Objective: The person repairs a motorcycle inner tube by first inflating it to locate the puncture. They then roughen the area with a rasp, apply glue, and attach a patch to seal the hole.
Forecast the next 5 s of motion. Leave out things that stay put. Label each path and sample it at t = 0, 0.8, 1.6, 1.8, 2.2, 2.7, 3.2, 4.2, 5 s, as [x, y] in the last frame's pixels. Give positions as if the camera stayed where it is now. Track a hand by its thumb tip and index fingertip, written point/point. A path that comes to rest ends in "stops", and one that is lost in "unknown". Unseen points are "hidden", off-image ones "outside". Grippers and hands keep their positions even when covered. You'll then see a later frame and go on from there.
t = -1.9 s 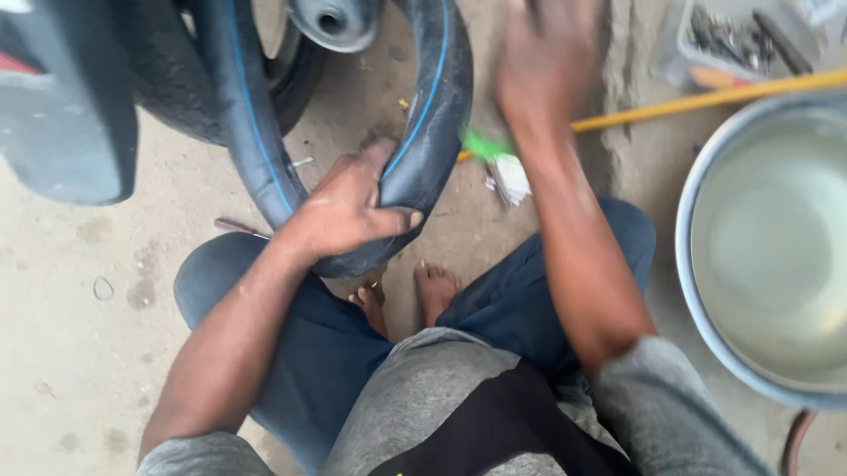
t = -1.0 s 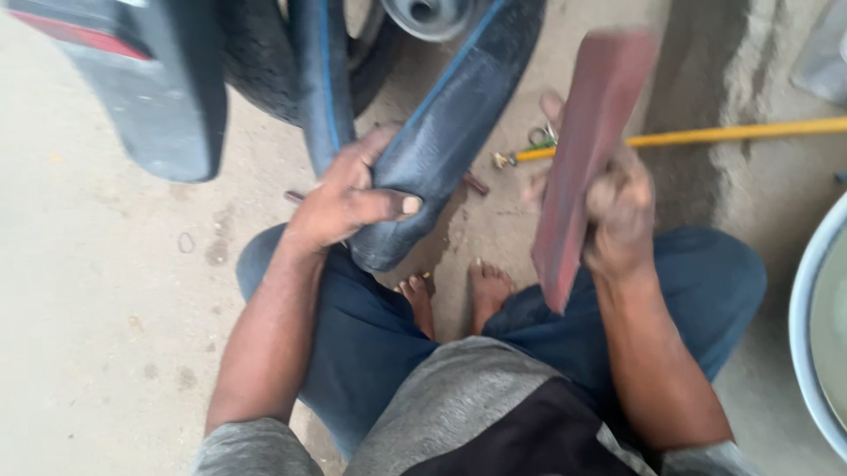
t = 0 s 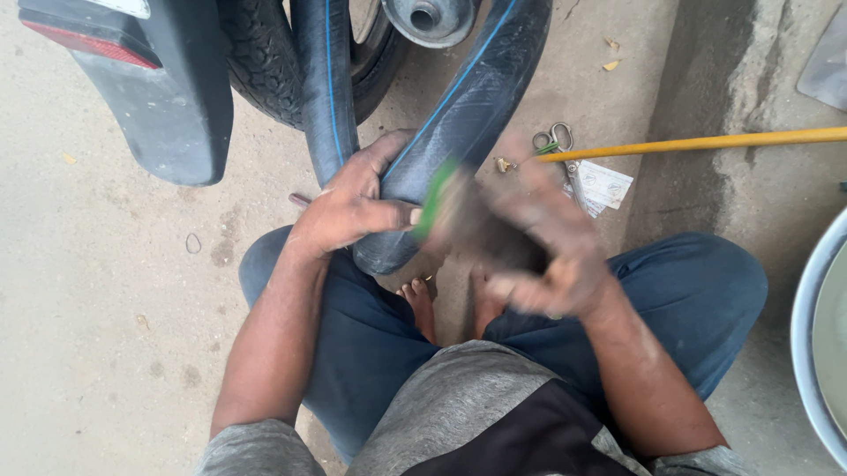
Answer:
black inner tube with blue stripe: [423, 165] [445, 158] [445, 157] [461, 167] [472, 175] [487, 176] [469, 155] [452, 145] [488, 122]
green-ended sanding block (rasp): [483, 227] [594, 93] [513, 213] [546, 78] [538, 125] [576, 74] [543, 199] [512, 206] [570, 138]
left hand: [418, 222]/[431, 134] [434, 203]/[438, 159] [443, 199]/[443, 162] [459, 203]/[464, 164] [474, 210]/[471, 175] [473, 215]/[468, 176] [466, 215]/[433, 120] [453, 189]/[466, 155] [467, 182]/[474, 132]
right hand: [495, 272]/[497, 195] [572, 29]/outside [508, 185]/[519, 141] [539, 28]/[562, 26] [530, 86]/[540, 50] [569, 22]/[595, 24] [555, 143]/[519, 124] [533, 130]/[567, 60] [545, 91]/[565, 44]

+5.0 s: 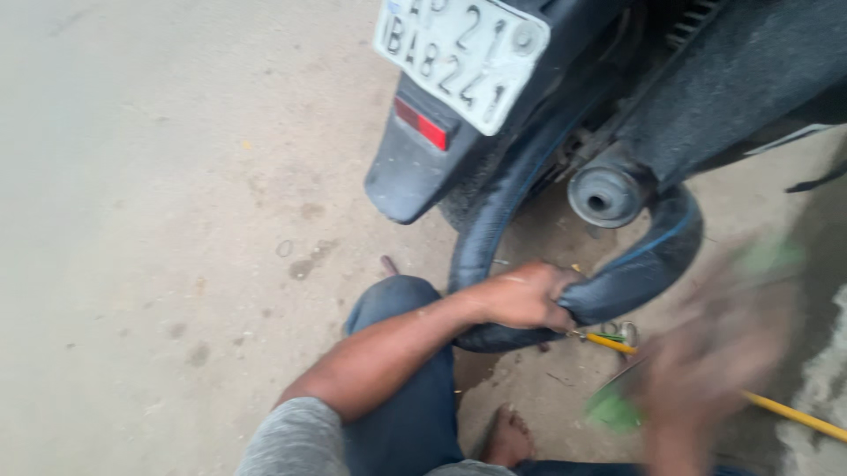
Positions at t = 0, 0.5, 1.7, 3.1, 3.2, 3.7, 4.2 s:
black inner tube with blue stripe: [602, 294] [584, 304] [590, 320] [544, 308] [548, 310] [545, 311] [540, 276]
green-ended sanding block (rasp): [695, 337] [609, 379] [659, 319] outside outside outside hidden
left hand: [565, 328]/[585, 294] [566, 329]/[568, 309] [578, 356]/[583, 324] [535, 343]/[536, 282] [536, 346]/[537, 287] [536, 343]/[542, 278] [523, 304]/[530, 253]
right hand: [675, 296]/[699, 274] [625, 313]/[649, 282] [640, 290]/[656, 285] outside outside outside outside

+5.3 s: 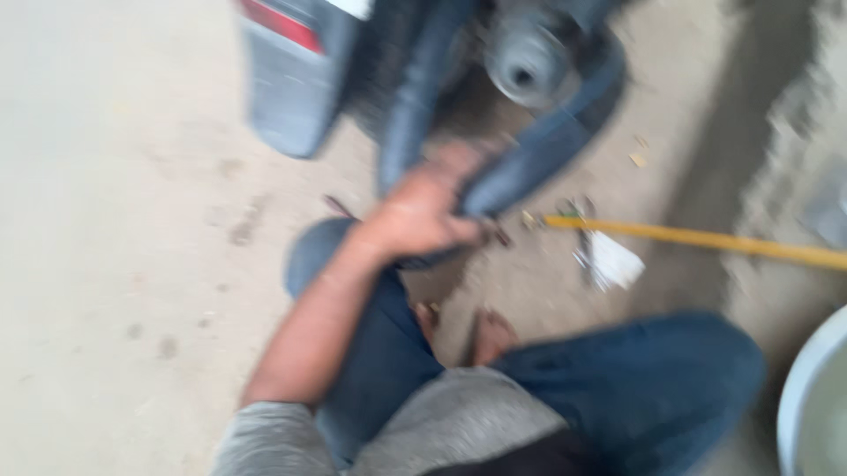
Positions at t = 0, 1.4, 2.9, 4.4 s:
black inner tube with blue stripe: [500, 185] [522, 159] [524, 169] [516, 168]
red and yellow glue tube: hidden [568, 212] [578, 228] [633, 183]
left hand: [483, 229]/[503, 141] [511, 225]/[511, 200] [521, 228]/[513, 208] [513, 228]/[511, 204]
right hand: [754, 221]/[766, 217] [604, 217]/[605, 191] [608, 237]/[619, 196] [684, 196]/[673, 175]

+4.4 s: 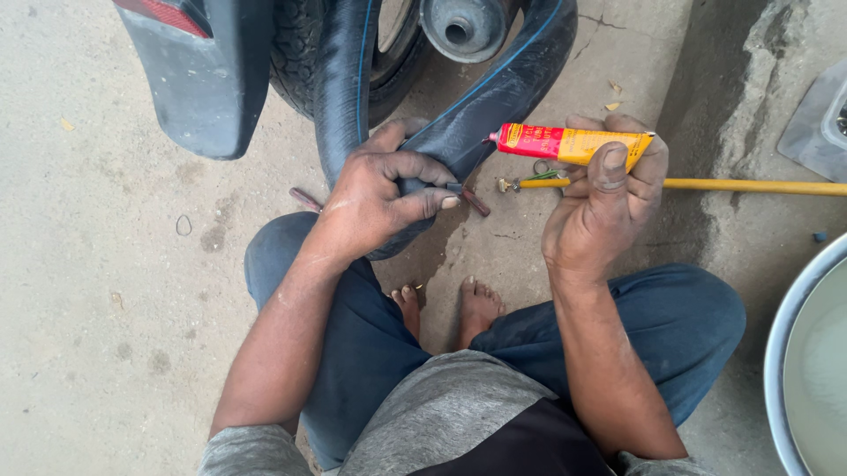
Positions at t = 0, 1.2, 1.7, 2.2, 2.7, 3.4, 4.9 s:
red and yellow glue tube: [569, 144] [581, 170] [523, 193] [535, 219] [490, 234] [470, 228] [576, 137]
small black glue cap: [454, 189] [453, 185] [451, 188] [518, 275] [477, 289] hidden hidden
left hand: [454, 206]/[451, 181] [456, 203]/[450, 177] [457, 206]/[451, 178] [416, 186]/[431, 163] [416, 192]/[431, 170] [420, 190]/[432, 170] [420, 175]/[433, 155]
right hand: [617, 152]/[611, 130] [616, 181]/[618, 157] [564, 193]/[553, 174] [546, 182]/[539, 150] [483, 203]/[479, 141] [474, 201]/[472, 142] [604, 140]/[664, 103]

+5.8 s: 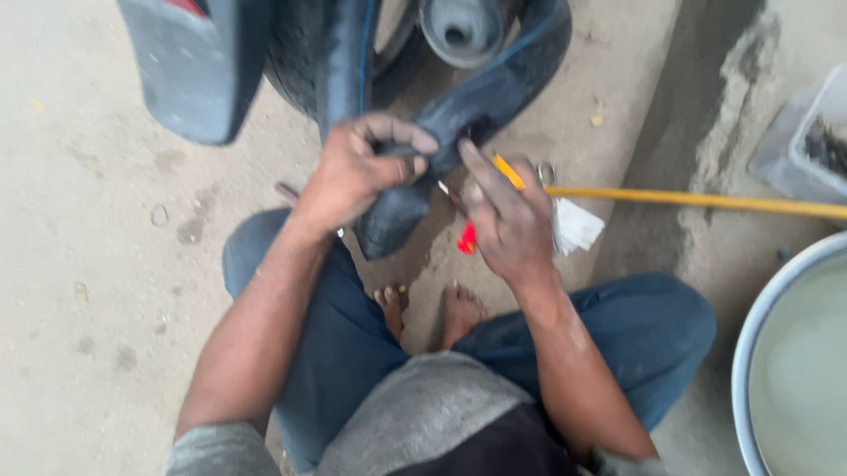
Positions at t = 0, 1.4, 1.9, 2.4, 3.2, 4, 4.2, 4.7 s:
black inner tube with blue stripe: [447, 130] [357, 219] [406, 241] [409, 238] [419, 230] stops
red and yellow glue tube: [490, 201] hidden hidden hidden [317, 199] [335, 213] [332, 219] [321, 224]
left hand: [420, 165]/[428, 145] [470, 229]/[473, 224] [475, 239]/[474, 238] [474, 270]/[466, 255] [242, 215]/[321, 180] [285, 223]/[340, 194] [287, 219]/[333, 200] [270, 194]/[324, 206]

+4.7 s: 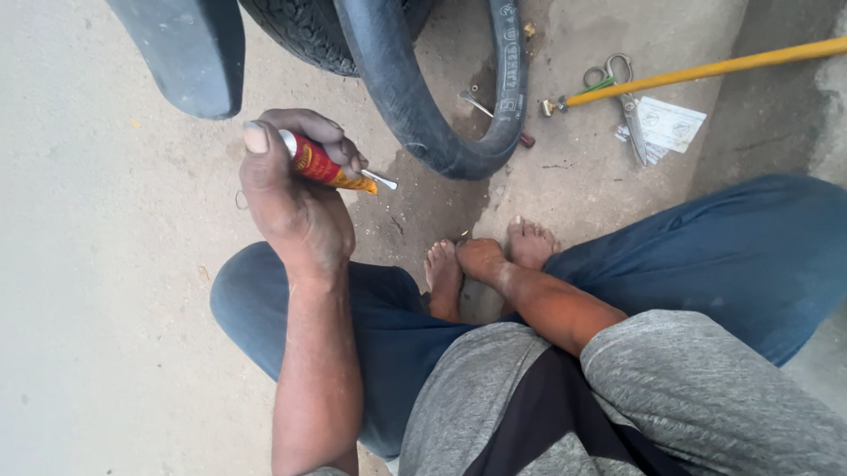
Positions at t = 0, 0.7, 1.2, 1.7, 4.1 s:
red and yellow glue tube: [322, 164] [319, 181] [384, 162] hidden outside
left hand: [252, 137]/[326, 144] [264, 167]/[330, 172] [383, 128]/[413, 141] [510, 137]/[495, 153] [467, 254]/[461, 242]
right hand: [460, 254]/[462, 251] [456, 255]/[458, 253] [421, 207]/[428, 198] [518, 146]/[512, 119] unknown

